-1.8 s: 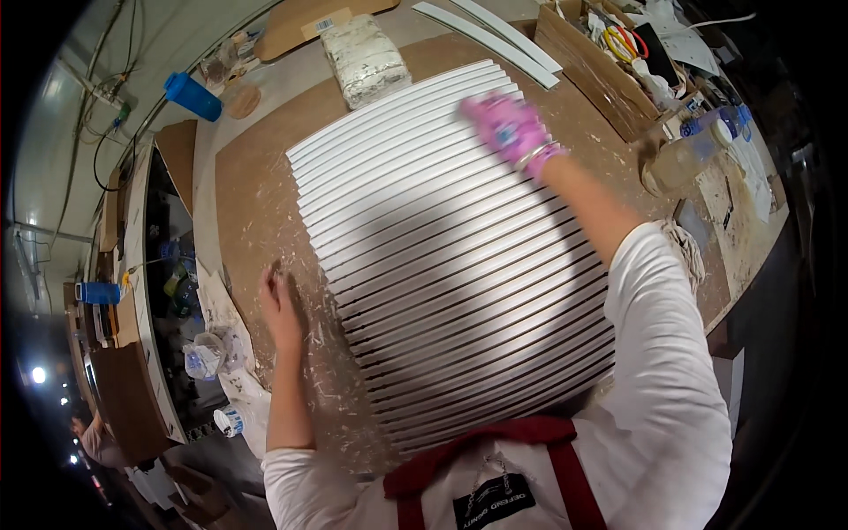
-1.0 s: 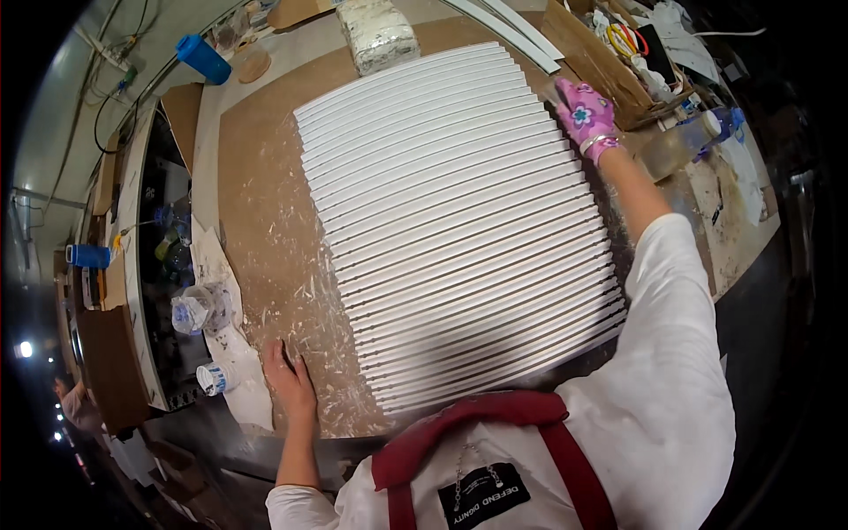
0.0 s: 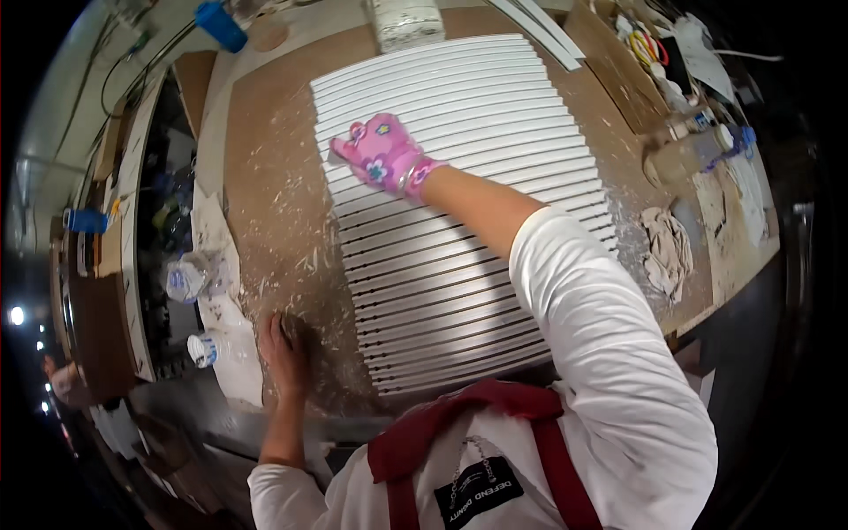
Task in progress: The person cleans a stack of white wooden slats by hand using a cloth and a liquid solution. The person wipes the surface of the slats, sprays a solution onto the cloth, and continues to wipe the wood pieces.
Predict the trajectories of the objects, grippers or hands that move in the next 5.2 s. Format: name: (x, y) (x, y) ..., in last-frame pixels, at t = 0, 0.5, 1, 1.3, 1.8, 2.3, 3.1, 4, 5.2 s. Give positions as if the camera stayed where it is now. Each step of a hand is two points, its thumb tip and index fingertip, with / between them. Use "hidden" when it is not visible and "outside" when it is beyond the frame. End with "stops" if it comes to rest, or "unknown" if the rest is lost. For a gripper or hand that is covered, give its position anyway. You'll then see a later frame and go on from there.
beige cloth rag: (666, 252) (666, 252) (666, 252) (666, 252) (666, 252) (666, 252) (666, 252) (666, 252) (651, 308)
dark gray sanding block: (339, 150) (571, 109) (501, 136) (426, 186) (618, 173) (547, 197) (505, 260) (590, 218) (700, 256)
small gray sanding pad: (288, 329) (284, 323) (287, 314) (283, 321) (287, 314) (286, 318) hidden (242, 323) (242, 323)
left hand: (293, 333)/(276, 314) (294, 329)/(277, 310) (294, 321)/(276, 303) (290, 323)/(275, 305) (295, 318)/(278, 300) (298, 317)/(279, 300) (308, 315)/(283, 295) (293, 316)/(288, 306) (458, 365)/(438, 324)
right hand: (349, 149)/(352, 148) (566, 120)/(566, 106) (499, 151)/(499, 142) (439, 183)/(438, 180) (609, 166)/(609, 148) (544, 205)/(541, 184) (487, 272)/(492, 249) (575, 230)/(575, 203) (654, 301)/(658, 286)

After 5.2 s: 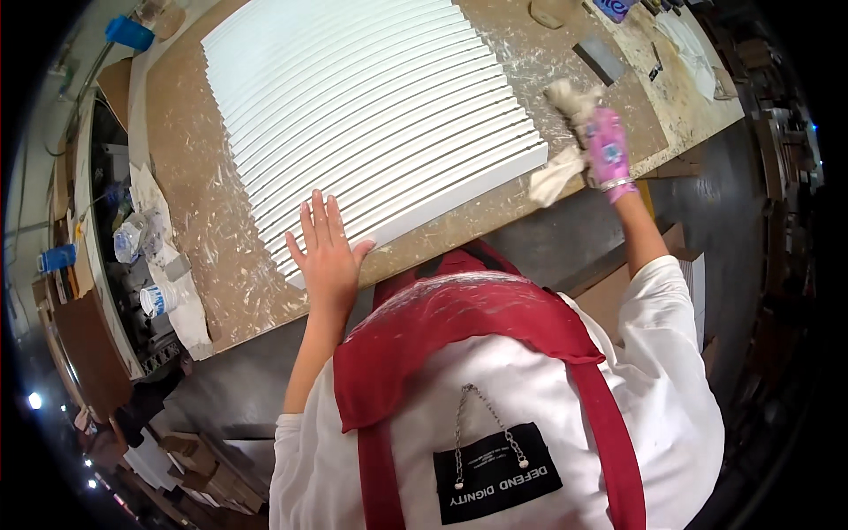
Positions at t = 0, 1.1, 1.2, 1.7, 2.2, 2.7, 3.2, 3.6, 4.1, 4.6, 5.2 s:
beige cloth rag: (570, 132) (538, 74) (551, 54) (577, 68) (546, 91) (540, 65) (440, 109) (221, 285) (265, 276) (323, 182) (314, 237)
left hand: (368, 243)/(327, 200) (369, 241)/(329, 197) (368, 239)/(327, 196) (369, 241)/(328, 199) (362, 240)/(324, 197) (392, 209)/(350, 157) (455, 167)/(438, 135) (240, 295)/(216, 282) (276, 300)/(260, 284) (337, 214)/(329, 193) (334, 249)/(314, 227)
right hand: (572, 126)/(571, 110) (559, 96)/(552, 84) (559, 82)/(553, 71) (589, 74)/(586, 63) (555, 82)/(550, 68) (549, 40)/(514, 30) (455, 189)/(436, 135) (449, 195)/(428, 122) stops

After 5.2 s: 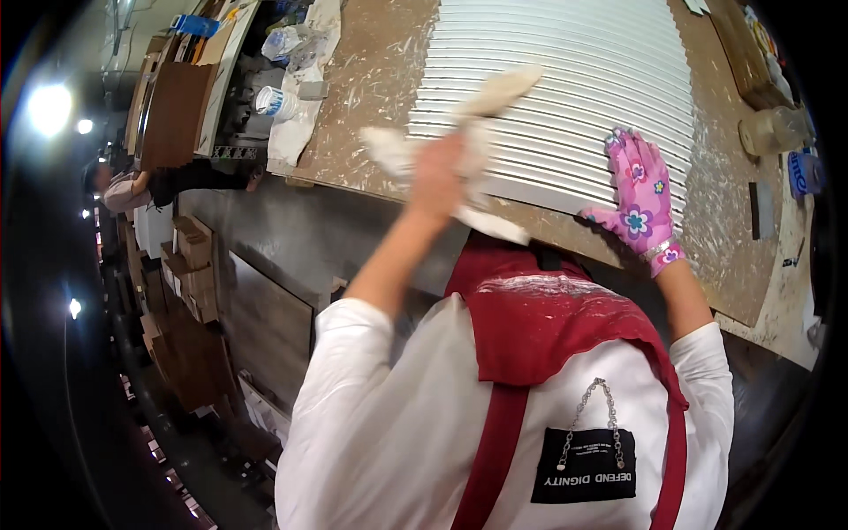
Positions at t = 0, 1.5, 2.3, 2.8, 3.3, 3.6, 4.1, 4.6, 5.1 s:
beige cloth rag: (457, 148) (516, 79) (461, 50) (461, 35) (404, 40) (525, 21) (593, 84) (635, 87) (586, 50)
left hand: (465, 171)/(463, 141) (542, 123)/(553, 107) (457, 66)/(451, 45) (491, 51)/(495, 38) (414, 46)/(409, 37) (491, 14)/(492, 6) (467, 70)/(464, 42) stops
right hand: (589, 209)/(616, 143) (613, 151)/(629, 104) (602, 134)/(615, 85) (603, 134)/(612, 84) (602, 131)/(612, 84) (587, 51)/(590, 28) (582, 99)/(579, 81) (645, 117)/(637, 97) (590, 69)/(589, 57)

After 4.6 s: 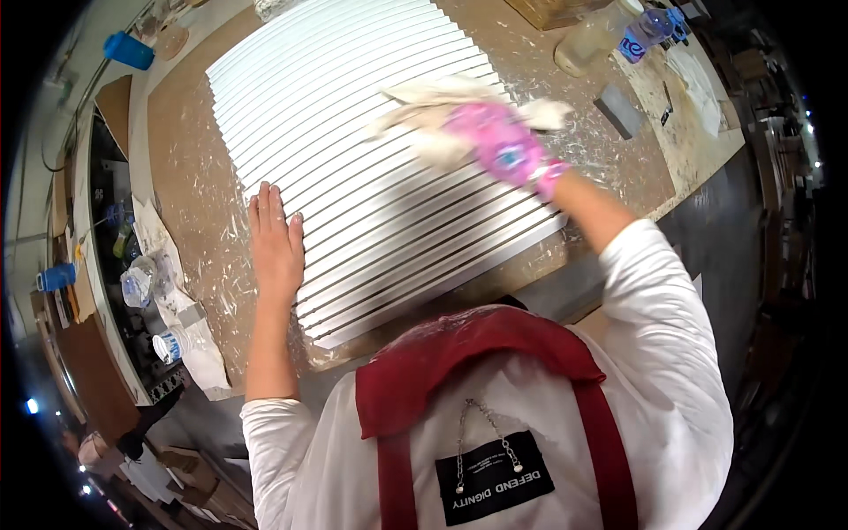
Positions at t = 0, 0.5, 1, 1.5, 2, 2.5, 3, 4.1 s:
beige cloth rag: (450, 117) (388, 120) (462, 89) (476, 88) (408, 78) (367, 61) (260, 134) (327, 44)
left hand: (295, 216)/(274, 189) (296, 218)/(276, 189) (318, 178)/(292, 147) (324, 177)/(298, 146) (325, 178)/(299, 147) (379, 53)/(352, 28) (284, 158)/(284, 139) (362, 48)/(346, 26)
right hand: (475, 137)/(457, 124) (403, 137)/(394, 123) (417, 122)/(413, 112) (469, 118)/(455, 105) (404, 97)/(397, 87) (398, 67)/(390, 38) (438, 88)/(430, 55) (409, 52)/(408, 19)

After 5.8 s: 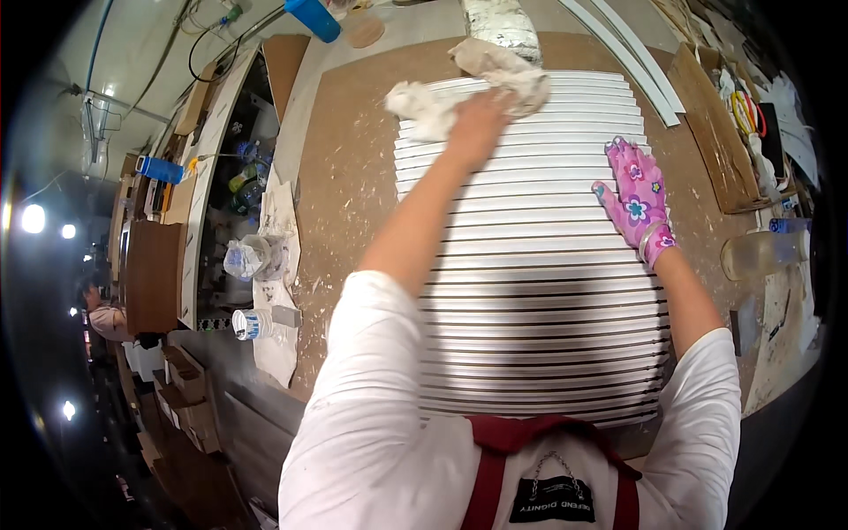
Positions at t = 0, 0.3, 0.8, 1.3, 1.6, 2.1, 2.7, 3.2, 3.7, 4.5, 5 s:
beige cloth rag: (470, 93) (385, 88) (391, 84) (383, 95) (381, 101) (440, 90) (427, 90) (377, 91) (378, 87) (525, 101) (660, 105)
left hand: (504, 120)/(502, 99) (408, 93)/(394, 86) (424, 81)/(412, 71) (415, 83)/(401, 81) (388, 81)/(378, 85) (494, 93)/(500, 79) (463, 90)/(469, 81) (396, 84)/(395, 76) (389, 95)/(387, 85) (442, 84)/(434, 64) (472, 97)/(453, 78)
right hand: (605, 182)/(617, 147) (601, 185)/(614, 149) (601, 185)/(613, 150) (601, 186)/(614, 149) (600, 173)/(614, 131) (578, 98)/(590, 71) (579, 97)/(592, 71) (572, 94)/(580, 68) (576, 97)/(584, 71) (520, 90)/(509, 61) (659, 94)/(658, 84)

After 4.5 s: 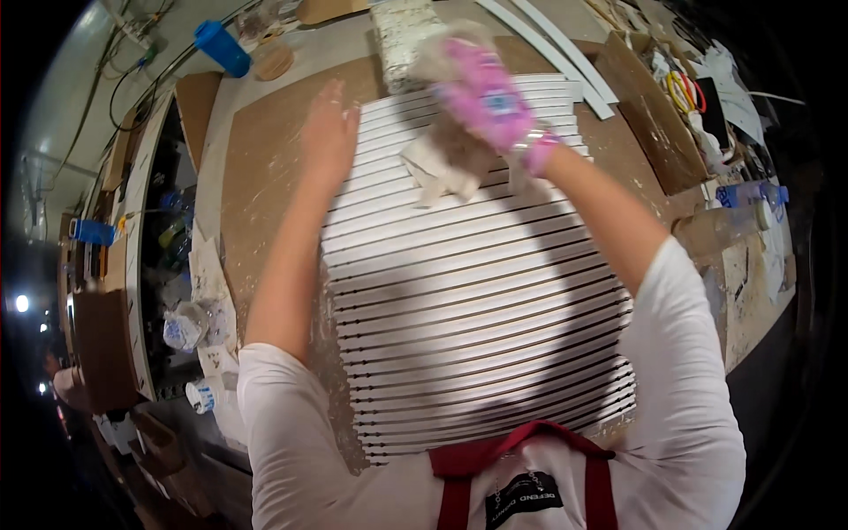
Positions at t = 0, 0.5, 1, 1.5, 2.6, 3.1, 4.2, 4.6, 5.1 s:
beige cloth rag: (450, 119) (595, 99) (532, 53) (582, 88) (591, 91) (610, 109) (586, 166) (640, 179) (605, 153)
left hand: (359, 110)/(350, 88) (393, 119)/(372, 101) (390, 122)/(368, 104) (389, 122)/(367, 104) (421, 113)/(390, 95) (409, 119)/(382, 94) (450, 148)/(427, 114) (418, 170)/(396, 130) (404, 197)/(389, 160)
right hand: (445, 108)/(430, 77) (593, 88)/(592, 77) (506, 68)/(509, 60) (541, 68)/(545, 69) (578, 79)/(580, 76) (604, 100)/(602, 87) (597, 189)/(575, 187) (637, 163)/(630, 145) (640, 159)/(637, 139)

